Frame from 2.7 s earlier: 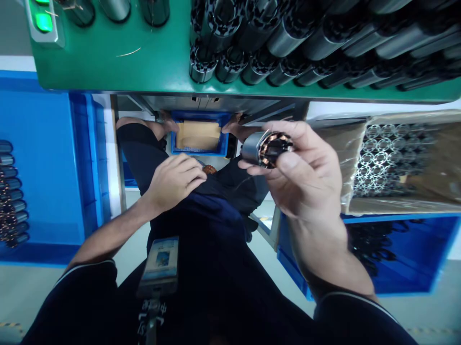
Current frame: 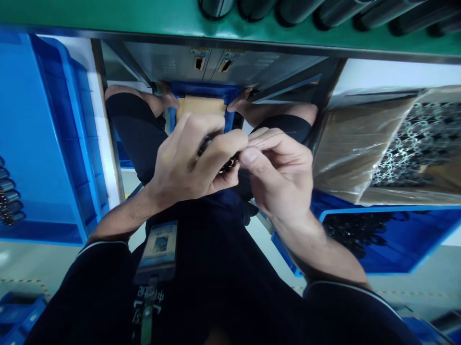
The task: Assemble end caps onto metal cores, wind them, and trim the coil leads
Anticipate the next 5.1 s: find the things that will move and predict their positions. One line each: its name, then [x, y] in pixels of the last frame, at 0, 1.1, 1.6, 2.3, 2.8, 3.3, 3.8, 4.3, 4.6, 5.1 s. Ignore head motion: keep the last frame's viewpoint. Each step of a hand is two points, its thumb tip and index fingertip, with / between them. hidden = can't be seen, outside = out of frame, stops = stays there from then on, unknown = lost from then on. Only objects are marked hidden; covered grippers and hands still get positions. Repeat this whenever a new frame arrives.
copper-wound stator core: [229, 161] [246, 180] [240, 184] outside stops
copper-wound stator core: outside outside outside outside outside [255, 134] [270, 125] [264, 133] [255, 136] [249, 150]
left hand: [244, 161]/[245, 146] [242, 188]/[255, 187] unknown
right hand: [239, 153]/[235, 152] [247, 205]/[259, 204] [254, 199]/[260, 202] [240, 189]/[233, 189] [241, 180]/[234, 178] [248, 152]/[252, 104] [256, 147]/[266, 95] [256, 149]/[266, 106] [247, 147]/[262, 113] [239, 173]/[266, 122]

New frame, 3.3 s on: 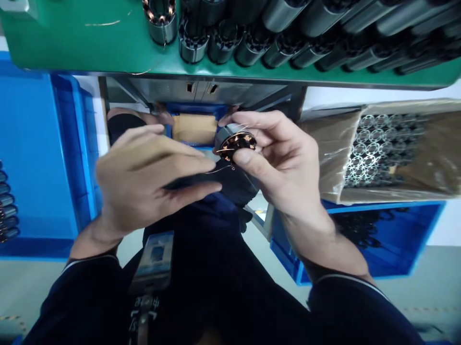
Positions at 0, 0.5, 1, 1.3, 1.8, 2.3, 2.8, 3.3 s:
copper-wound stator core: [235, 144] [241, 134] [235, 139] [230, 142] [229, 155] [235, 157] [219, 164] [221, 148]
right hand: [219, 153]/[225, 120] [228, 151]/[235, 114] [229, 153]/[237, 121] [222, 152]/[235, 127] [221, 174]/[236, 133] [233, 173]/[242, 127] [215, 170]/[224, 151] [237, 161]/[240, 154]

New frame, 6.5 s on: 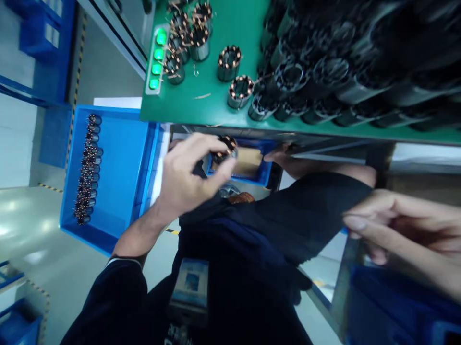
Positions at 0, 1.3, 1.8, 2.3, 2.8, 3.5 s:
copper-wound stator core: [224, 151] [218, 81] stops
copper-wound stator core: [173, 67] [286, 206] [328, 197] [308, 201] [315, 207] [283, 204]
left hand: [230, 156]/[227, 156] [262, 207]/[271, 198] [245, 196]/[243, 200] [275, 193]/[269, 196] [267, 187]/[260, 193] [307, 211]/[296, 195]
right hand: [339, 217]/[346, 225] [274, 206]/[271, 181] [338, 203]/[315, 171] [315, 213]/[317, 182] [316, 217]/[318, 176] [354, 190]/[346, 199]

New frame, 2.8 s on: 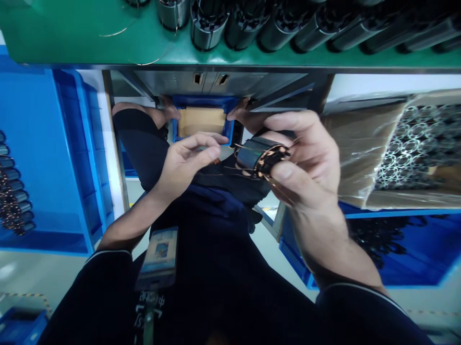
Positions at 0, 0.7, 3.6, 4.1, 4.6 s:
copper-wound stator core: [262, 158] [228, 162] [210, 164] [138, 25] [139, 25]
left hand: [218, 145]/[215, 154] [256, 164]/[244, 148] [214, 174]/[211, 161] [144, 25]/outside outside
right hand: [264, 169]/[267, 121] [301, 129]/[292, 142] [270, 183]/[279, 176] [235, 193]/[224, 192] [232, 198]/[222, 195]

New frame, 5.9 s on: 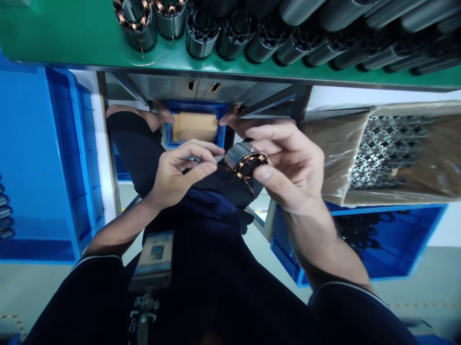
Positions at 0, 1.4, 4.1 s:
copper-wound stator core: [245, 161] [215, 165] [224, 180]
left hand: [219, 160]/[215, 162] [240, 187]/[232, 149] [225, 191]/[234, 174]
right hand: [250, 169]/[245, 133] [294, 143]/[287, 149] [241, 196]/[269, 199]

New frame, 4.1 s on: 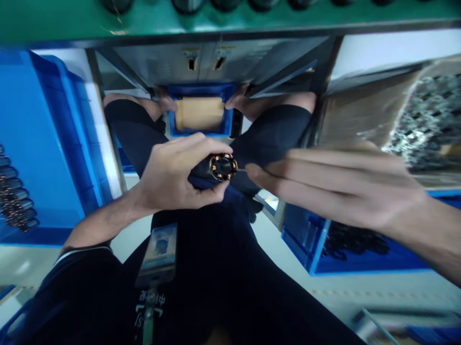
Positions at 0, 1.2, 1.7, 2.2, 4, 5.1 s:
copper-wound stator core: hidden outside [200, 153] [241, 119] [230, 159] [224, 151]
left hand: [226, 180]/[236, 161] outside [205, 172]/[201, 136] [201, 157]/[191, 154] [239, 165]/[239, 137] [236, 149]/[239, 135]
right hand: [243, 185]/[277, 187] [222, 176]/[214, 171] [196, 153]/[197, 124] [236, 129]/[251, 107] [260, 127]/[264, 127] [229, 140]/[226, 140]

